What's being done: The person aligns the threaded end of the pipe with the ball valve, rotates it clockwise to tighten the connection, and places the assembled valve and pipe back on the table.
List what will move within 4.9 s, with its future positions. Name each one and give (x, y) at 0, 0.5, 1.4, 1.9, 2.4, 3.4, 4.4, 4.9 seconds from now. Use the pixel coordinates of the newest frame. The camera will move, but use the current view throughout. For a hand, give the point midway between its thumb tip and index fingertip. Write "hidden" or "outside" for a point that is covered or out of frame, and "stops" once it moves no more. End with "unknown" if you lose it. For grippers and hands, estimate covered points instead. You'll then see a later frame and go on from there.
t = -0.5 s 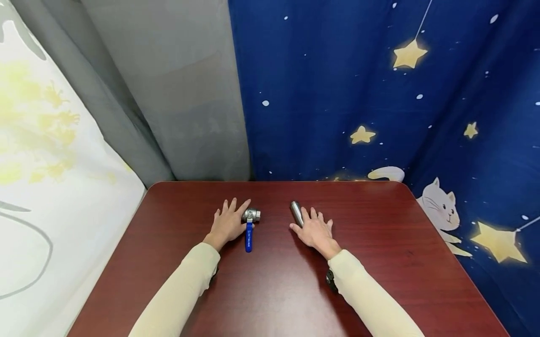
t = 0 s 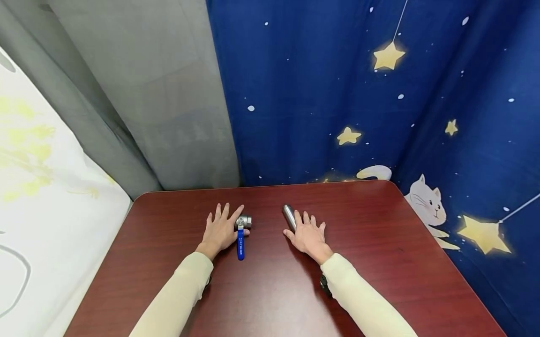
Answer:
metal ball valve with blue handle: (241, 229) (241, 229) (244, 230) (244, 229) (244, 228) (245, 228) (248, 226) (250, 222)
silver threaded steel pipe: (293, 223) (293, 223) (291, 222) (291, 221) (293, 221) (292, 219) (295, 212) (288, 213)
left hand: (240, 219) (244, 216) (245, 214) (245, 212) (245, 214) (246, 213) (254, 209) (257, 204)

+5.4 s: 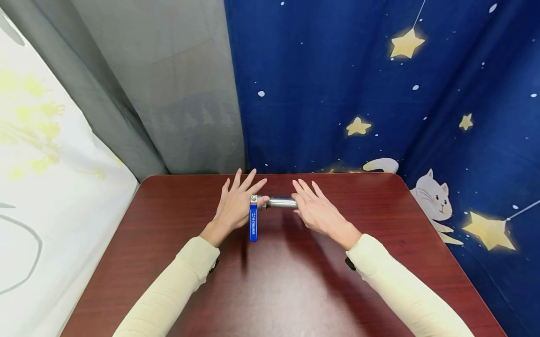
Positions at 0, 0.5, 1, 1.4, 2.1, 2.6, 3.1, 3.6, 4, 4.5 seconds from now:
metal ball valve with blue handle: (254, 207) (252, 209) (252, 211) (251, 209) (249, 207) (248, 205) stops
silver threaded steel pipe: (290, 203) (288, 205) (288, 207) (287, 205) (284, 203) (284, 201) (283, 199) stops

